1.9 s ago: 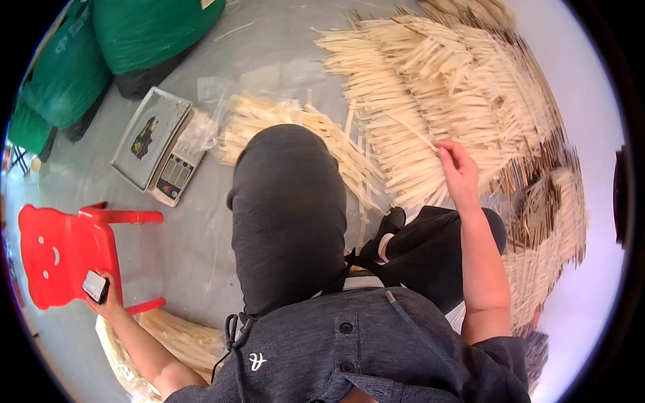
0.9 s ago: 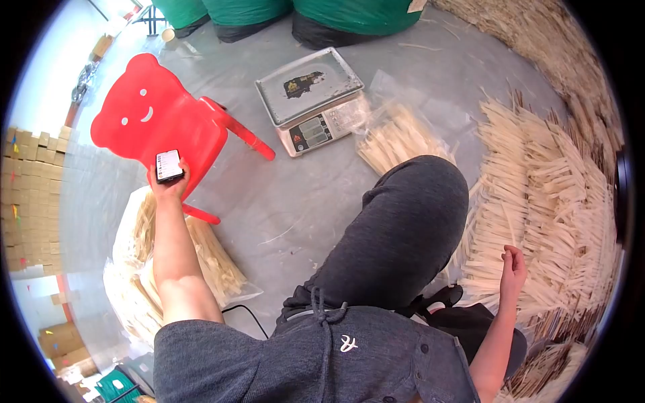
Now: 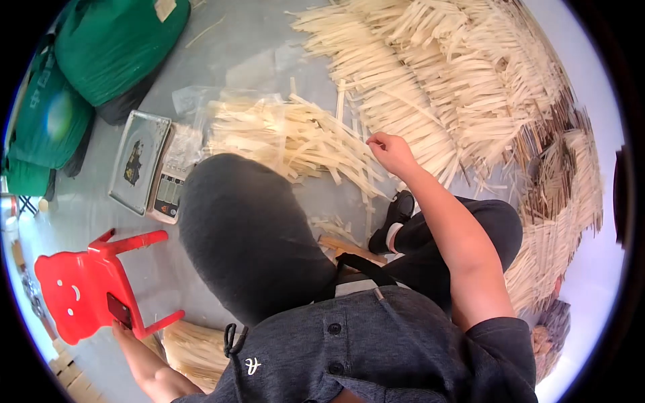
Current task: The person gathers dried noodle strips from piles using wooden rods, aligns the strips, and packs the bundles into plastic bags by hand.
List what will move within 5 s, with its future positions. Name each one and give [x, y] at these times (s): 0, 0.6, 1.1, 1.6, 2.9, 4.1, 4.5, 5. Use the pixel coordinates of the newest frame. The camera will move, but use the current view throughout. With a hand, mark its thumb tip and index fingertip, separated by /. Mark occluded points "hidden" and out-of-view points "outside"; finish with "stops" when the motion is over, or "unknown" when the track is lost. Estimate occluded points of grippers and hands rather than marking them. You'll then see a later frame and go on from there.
handful of dried noodle strips: [338, 141] [338, 141] [324, 123] [324, 119] [318, 98] [322, 124] [297, 108] [327, 101]
left hand: [106, 312]/[108, 310] [289, 137]/[303, 116] [283, 153]/[300, 149] [279, 157]/[297, 151] [343, 92]/[332, 87] [327, 98]/[333, 94] [300, 88]/[299, 84] [282, 129]/[274, 118]
right hand: [373, 146]/[370, 143] [345, 175]/[351, 137] [353, 154]/[354, 117] [340, 133]/[348, 99] [325, 124]/[332, 110] [296, 71]/[291, 75] [300, 128]/[307, 92] [340, 115]/[334, 99]

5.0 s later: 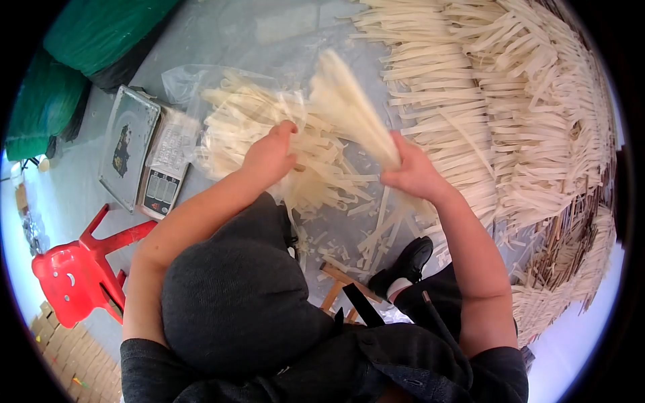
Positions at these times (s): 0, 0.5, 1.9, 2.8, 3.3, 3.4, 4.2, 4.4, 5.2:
clear plastic bag of noodle strips: [245, 123] [239, 121] [279, 132] [284, 132] [295, 131] [295, 131] [295, 131] [295, 131] [284, 126]
handful of dried noodle strips: [371, 131] [324, 140] hidden hidden hidden hidden hidden hidden hidden
small bunch of loose noodle strips: [381, 230] [381, 230] [381, 230] [381, 230] [381, 230] [381, 230] [381, 230] [406, 211] [436, 179]
left hand: [298, 156]/[290, 134] [298, 140]/[298, 130] [212, 83]/[206, 77] [221, 90]/[229, 106] [265, 118]/[267, 88] [307, 173]/[330, 160] [293, 165]/[316, 161] [306, 177]/[324, 170] [324, 144]/[320, 125]
right hand: [385, 173]/[382, 136] [363, 180]/[357, 151] [391, 119]/[401, 96] [379, 130]/[371, 130] [368, 173]/[374, 153] [338, 218]/[331, 208] [412, 226]/[423, 203] [393, 216]/[413, 196] [417, 197]/[412, 193]

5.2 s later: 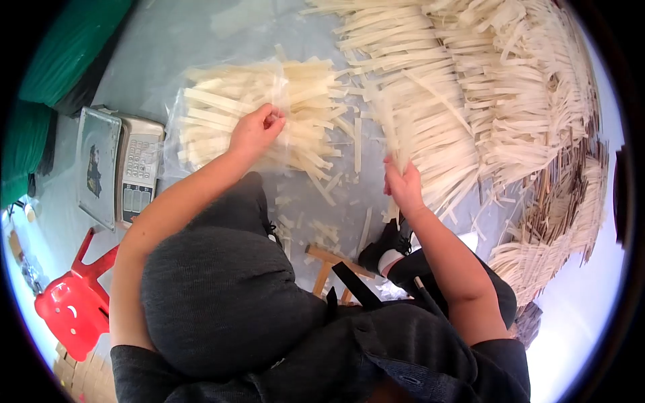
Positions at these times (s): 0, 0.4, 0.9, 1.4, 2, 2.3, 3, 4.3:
clear plastic bag of noodle strips: [238, 113] [223, 112] [212, 112] [245, 120] [259, 128] stops
small bunch of loose noodle strips: [395, 136] [298, 110] hidden hidden hidden hidden hidden hidden
wooden rod: hidden hidden hidden hidden [453, 112] [453, 112] [440, 79] [427, 113]
large batch of dried noodle strips: [423, 106] [423, 106] [423, 106] [423, 106] [423, 106] [423, 106] [462, 123] [466, 144]
left hand: [283, 124]/[277, 105] [260, 120]/[256, 86] [276, 127]/[276, 96] [193, 111]/[179, 107] [276, 101]/[288, 68] [496, 138]/[498, 118] [417, 142]/[412, 129] [444, 102]/[473, 84]
right hand: [390, 163]/[384, 160] [347, 136]/[337, 120] [265, 124]/[260, 119] [309, 86]/[323, 76] [509, 177]/[507, 170] [479, 224]/[480, 219] [478, 177]/[478, 182] [509, 208]/[513, 203]

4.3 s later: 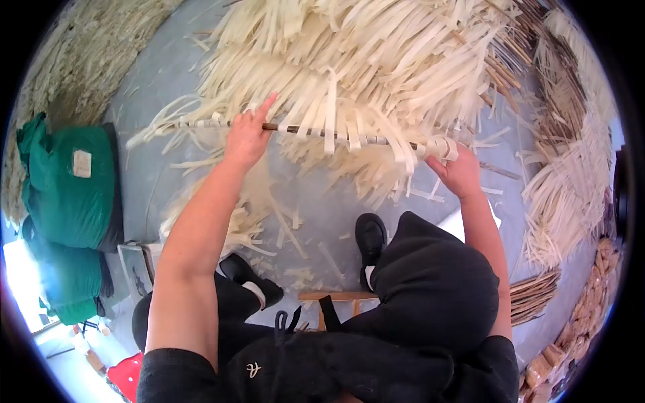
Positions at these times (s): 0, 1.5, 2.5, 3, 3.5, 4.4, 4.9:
wooden rod: [317, 132] [314, 136] [330, 153] [382, 167] [395, 177] [395, 184] [405, 182]
large batch of dried noodle strips: [317, 141] [312, 172] [307, 161] [294, 155] [312, 154] stops
left hand: [265, 133]/[272, 98] [285, 131]/[296, 120] [386, 179]/[395, 163] [352, 156]/[352, 153] [364, 162]/[370, 157] [353, 161]/[357, 161] [358, 163]/[358, 164]
right hand: [427, 154]/[437, 144] [389, 149]/[387, 145] [394, 184]/[405, 181] [469, 208]/[478, 207] [408, 189]/[417, 189] [405, 191]/[413, 191] [430, 196]/[433, 186]

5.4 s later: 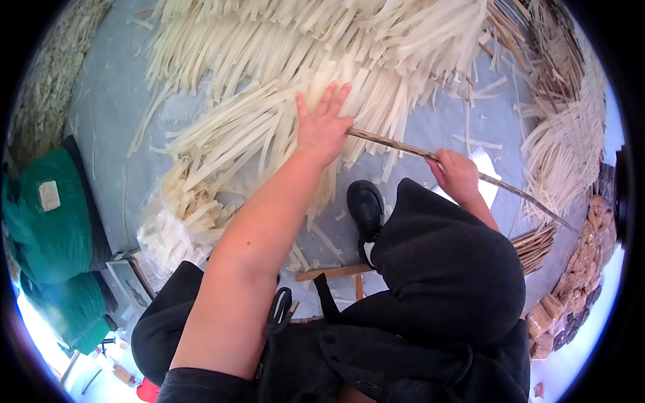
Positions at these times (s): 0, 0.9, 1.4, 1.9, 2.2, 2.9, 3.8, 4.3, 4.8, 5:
wooden rod: [418, 151] [555, 226] [564, 315] hidden hidden hidden hidden hidden hidden hidden
large batch of dried noodle strips: [272, 131] [281, 166] [281, 166] [281, 166] [281, 166] [278, 155] [307, 150] [307, 164] [313, 148] [318, 136]
left hand: [342, 133]/[344, 131] [460, 185]/[449, 165] [537, 349]/[546, 334] [139, 365]/[126, 293] [153, 202]/[157, 180] [236, 142]/[217, 99] [287, 127]/[267, 121] [295, 155]/[298, 149] [294, 157]/[269, 151] [302, 167]/[277, 157]
right hand: [430, 163]/[440, 161] [592, 243]/[598, 246] [539, 304]/[541, 297] [462, 281]/[462, 286] [504, 235]/[507, 230] [316, 124]/[362, 117] [313, 148]/[348, 136] [303, 173]/[313, 151] [309, 154]/[335, 119] [238, 160]/[240, 146]

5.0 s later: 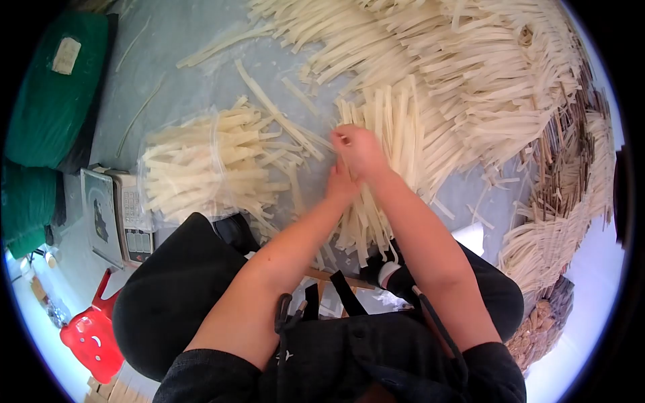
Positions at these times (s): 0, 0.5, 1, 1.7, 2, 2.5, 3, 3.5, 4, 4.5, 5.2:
large batch of dried noodle strips: [383, 156] [370, 181] [370, 181] [370, 181] [370, 181] [370, 181] [370, 181] [367, 172] [365, 182] [370, 172] [359, 182]
a few long noodle strips: [280, 113] [327, 115] [604, 257] [575, 199] [544, 207] [491, 300] [328, 165] [329, 151] [326, 148] hidden hidden
left hand: [363, 176]/[341, 155] [331, 157]/[313, 138] [369, 144]/[378, 139] [544, 235]/[540, 227] [528, 228]/[521, 219] [497, 299]/[479, 285] [333, 174]/[306, 161] [343, 174]/[317, 160] [344, 172]/[316, 155] [345, 188]/[318, 164] [322, 159]/[318, 158]
right hand: [334, 142]/[337, 129] [347, 151]/[349, 145] [548, 278]/[549, 263] [519, 256]/[511, 256] [556, 227]/[551, 219] [488, 296]/[500, 266] [418, 147]/[415, 150] [388, 94]/[391, 94] [335, 96]/[343, 85] [302, 132]/[305, 125] [381, 175]/[366, 162]

